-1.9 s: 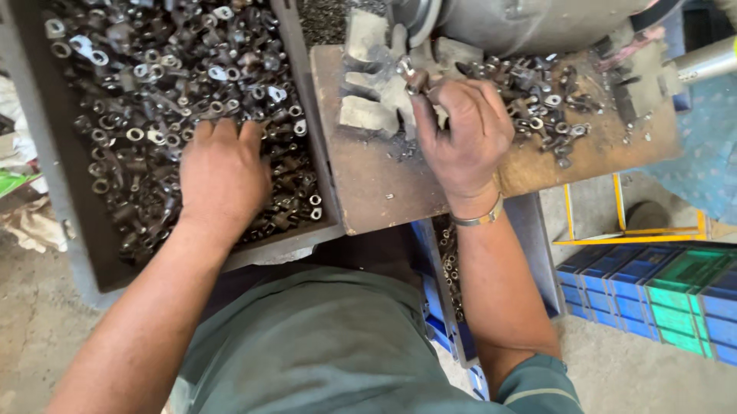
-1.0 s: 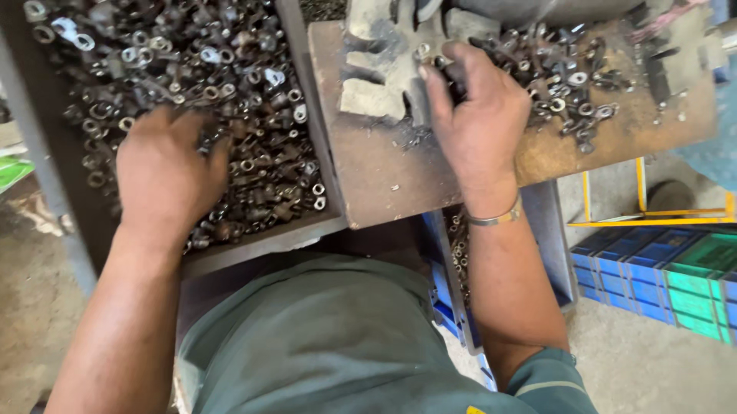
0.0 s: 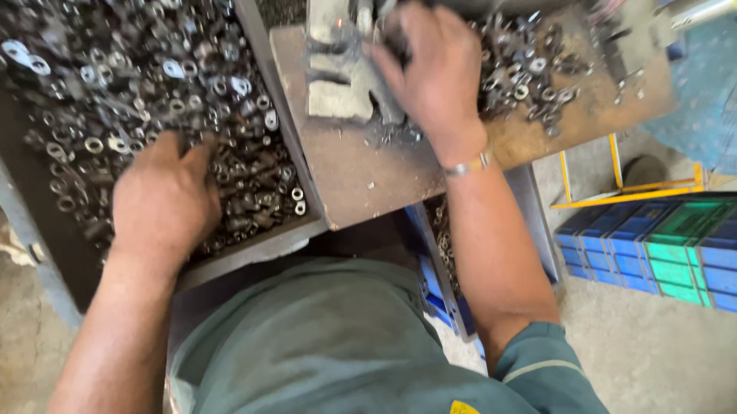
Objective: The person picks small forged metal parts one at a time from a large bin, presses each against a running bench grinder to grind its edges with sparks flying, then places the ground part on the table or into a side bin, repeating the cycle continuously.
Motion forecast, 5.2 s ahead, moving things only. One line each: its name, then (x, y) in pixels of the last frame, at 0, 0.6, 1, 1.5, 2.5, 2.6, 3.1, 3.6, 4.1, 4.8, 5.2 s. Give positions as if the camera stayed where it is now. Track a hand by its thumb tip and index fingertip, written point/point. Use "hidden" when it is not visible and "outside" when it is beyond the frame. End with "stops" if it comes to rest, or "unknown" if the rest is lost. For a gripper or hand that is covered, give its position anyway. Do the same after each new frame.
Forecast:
small forged metal lever: hidden (323, 165) (397, 54) (400, 20) hidden hidden hidden hidden hidden hidden hidden
small forged metal lever: hidden hidden hidden hidden hidden (212, 115) (391, 67) (396, 24) (381, 23) hidden hidden
small forged metal lever: hidden hidden hidden hidden hidden hidden hidden hidden hidden (355, 138) (395, 25)
left hand: (202, 175)/(211, 144) (304, 162)/(313, 160) (293, 159)/(286, 137) (279, 185)/(269, 165) (199, 119)/(195, 110) (219, 130)/(212, 104) (263, 159)/(253, 129) (228, 190)/(213, 168) (231, 186)/(220, 165) (319, 170)/(301, 113) (224, 182)/(206, 164)
right hand: (373, 46)/(403, 33) (330, 182)/(348, 149) (383, 63)/(409, 38) (396, 38)/(427, 21) (459, 65)/(490, 53) (406, 104)/(431, 86) (379, 82)/(404, 54) (394, 38)/(424, 26) (385, 44)/(411, 30) (367, 149)/(385, 129) (393, 41)/(418, 28)

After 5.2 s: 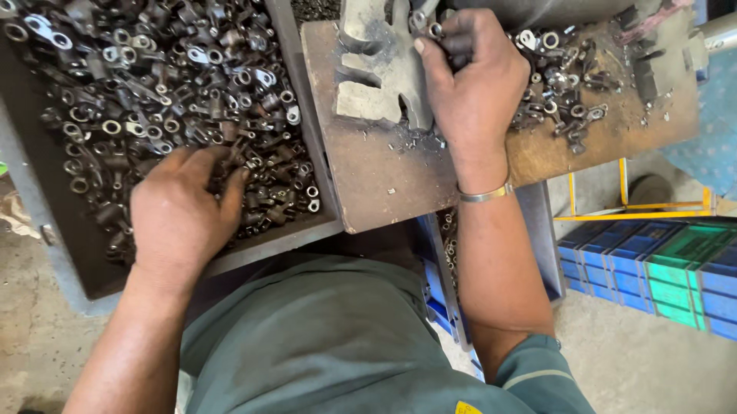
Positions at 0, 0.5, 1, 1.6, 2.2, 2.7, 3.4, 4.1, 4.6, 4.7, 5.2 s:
small forged metal lever: (428, 26) (443, 21) (418, 78) hidden hidden hidden hidden hidden hidden hidden hidden
small forged metal lever: hidden hidden hidden (320, 172) (427, 60) (433, 24) (405, 83) hidden hidden hidden hidden
left hand: (239, 173)/(223, 154) (223, 159)/(204, 146) (240, 159)/(233, 143) (297, 162)/(300, 167) (310, 175)/(301, 149) (282, 179)/(273, 155) (257, 206)/(242, 182) (240, 218)/(244, 205) (296, 171)/(297, 139) (303, 158)/(310, 114) (244, 192)/(230, 165)
right hand: (424, 43)/(452, 32) (432, 34)/(457, 20) (422, 94)/(449, 91) (329, 198)/(348, 148) (420, 70)/(448, 46) (420, 34)/(458, 22) (409, 91)/(434, 96) (440, 109)/(463, 101) (348, 197)/(342, 172) (332, 201)/(322, 179) (426, 76)/(461, 44)

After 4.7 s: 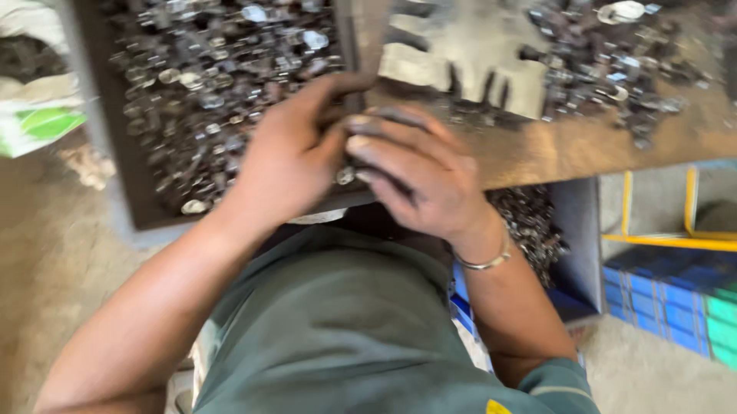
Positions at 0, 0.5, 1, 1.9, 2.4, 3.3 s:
small forged metal lever: hidden (493, 38) outside (463, 26) hidden hidden
small forged metal lever: hidden hidden hidden hidden (246, 114) outside
left hand: (343, 123)/(356, 79) (284, 153)/(274, 126) (261, 201)/(263, 183) (258, 158)/(242, 129) (256, 111)/(251, 91) (321, 137)/(307, 109)
right hand: (367, 169)/(360, 142) (482, 49)/(526, 14) (487, 17)/outside (466, 47)/(496, 44) (435, 102)/(457, 94) (476, 11)/outside

